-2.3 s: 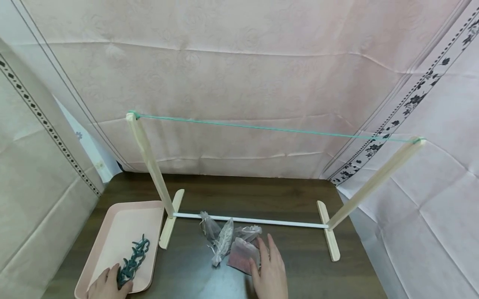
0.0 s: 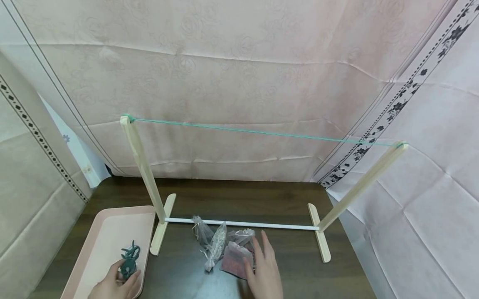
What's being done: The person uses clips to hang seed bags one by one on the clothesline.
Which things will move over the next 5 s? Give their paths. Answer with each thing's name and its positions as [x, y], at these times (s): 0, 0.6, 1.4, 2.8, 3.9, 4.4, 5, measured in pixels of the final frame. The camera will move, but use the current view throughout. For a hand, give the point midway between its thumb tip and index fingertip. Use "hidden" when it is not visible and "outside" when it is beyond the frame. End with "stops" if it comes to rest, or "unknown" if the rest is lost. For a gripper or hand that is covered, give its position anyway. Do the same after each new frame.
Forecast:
dark green plastic clip: [128, 267] [169, 264] [202, 273] [209, 275] [211, 275] stops
left hand: [131, 267] [172, 264] [205, 274] [209, 276] [210, 274] [209, 276] [209, 278]
right hand: [248, 248] [228, 252] [214, 262] [208, 272] [212, 279] [216, 280] [219, 281]

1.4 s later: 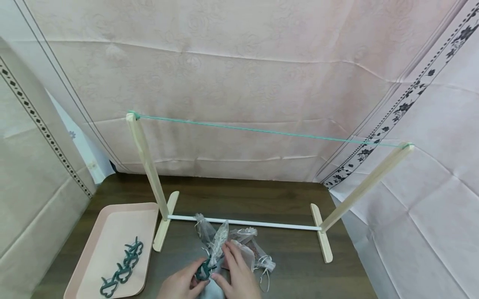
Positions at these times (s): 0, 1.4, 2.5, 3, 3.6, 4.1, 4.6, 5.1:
dark green plastic clip: [204, 270] [211, 272] [213, 273] stops
right hand: [216, 259] [210, 270] [214, 276] [218, 278] [221, 278] stops

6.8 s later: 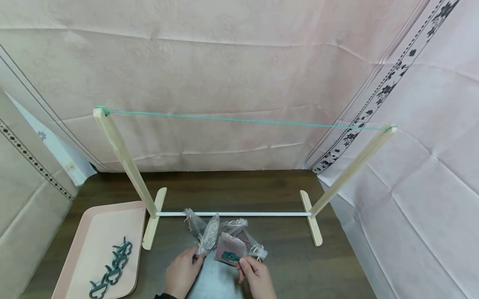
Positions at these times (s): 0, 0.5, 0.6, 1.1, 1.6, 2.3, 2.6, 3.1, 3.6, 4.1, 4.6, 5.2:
dark green plastic clip: [231, 257] [233, 258] [233, 257] [238, 242] [240, 217] [236, 173] [233, 163] [222, 143] [225, 129] [220, 129] [215, 134] [218, 141]
mesh bag of pale seeds: [210, 234] [212, 234] [211, 233] [208, 235] [202, 227] [200, 185] [204, 175] [206, 161] [211, 152] [211, 150] [211, 154] [214, 158]
left hand: [201, 255] [203, 247] [202, 245] [200, 237] [197, 223] [190, 176] [193, 160] [196, 139] [205, 129] [204, 126] [205, 134] [206, 139]
right hand: [238, 265] [240, 266] [240, 265] [244, 251] [247, 227] [245, 186] [241, 174] [229, 152] [232, 136] [226, 135] [221, 141] [221, 152]

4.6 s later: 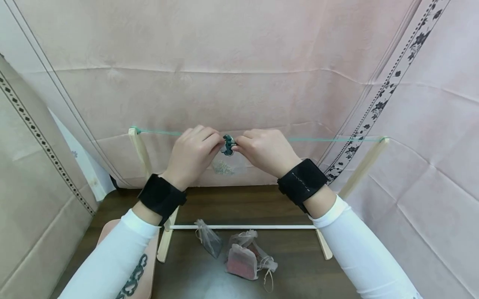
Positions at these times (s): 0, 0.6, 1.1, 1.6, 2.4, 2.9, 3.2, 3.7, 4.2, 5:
dark green plastic clip: [228, 145] [230, 150] [229, 157] [231, 167] stops
mesh bag of pale seeds: [225, 162] [226, 166] [230, 174] [234, 184] [233, 180] stops
left hand: [222, 143] [222, 147] [223, 154] [224, 166] [222, 173] [219, 208] [210, 215] unknown
right hand: [235, 148] [235, 158] [236, 165] [235, 174] [248, 174] [259, 192] [267, 205] [283, 233] [272, 246] [267, 252]

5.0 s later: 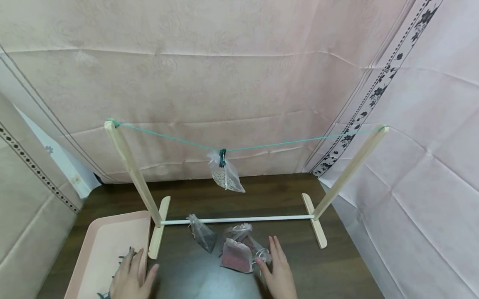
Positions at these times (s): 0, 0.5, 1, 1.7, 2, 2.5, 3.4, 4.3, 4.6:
dark green plastic clip: [121, 282] [121, 282] [124, 281] [124, 282] [125, 283] [125, 282] [126, 280] [157, 261] [180, 255]
left hand: [147, 257] [116, 276] [124, 283] [123, 283] [122, 285] [127, 283] [125, 280] [160, 257] [183, 253]
right hand: [262, 248] [264, 246] [263, 248] [262, 249] [260, 251] [257, 250] [256, 251] [252, 248] [246, 249]

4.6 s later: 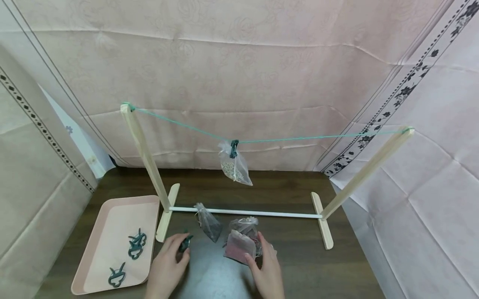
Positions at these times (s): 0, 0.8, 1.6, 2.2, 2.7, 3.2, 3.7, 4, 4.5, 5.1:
dark green plastic clip: [184, 244] [227, 256] [230, 260] [232, 258] [229, 259] [226, 258] [226, 263] stops
left hand: [188, 242] [230, 256] [232, 262] [228, 262] [226, 260] [222, 260] [220, 266] stops
right hand: [250, 244] [235, 247] [231, 252] [230, 256] [229, 260] [230, 265] stops

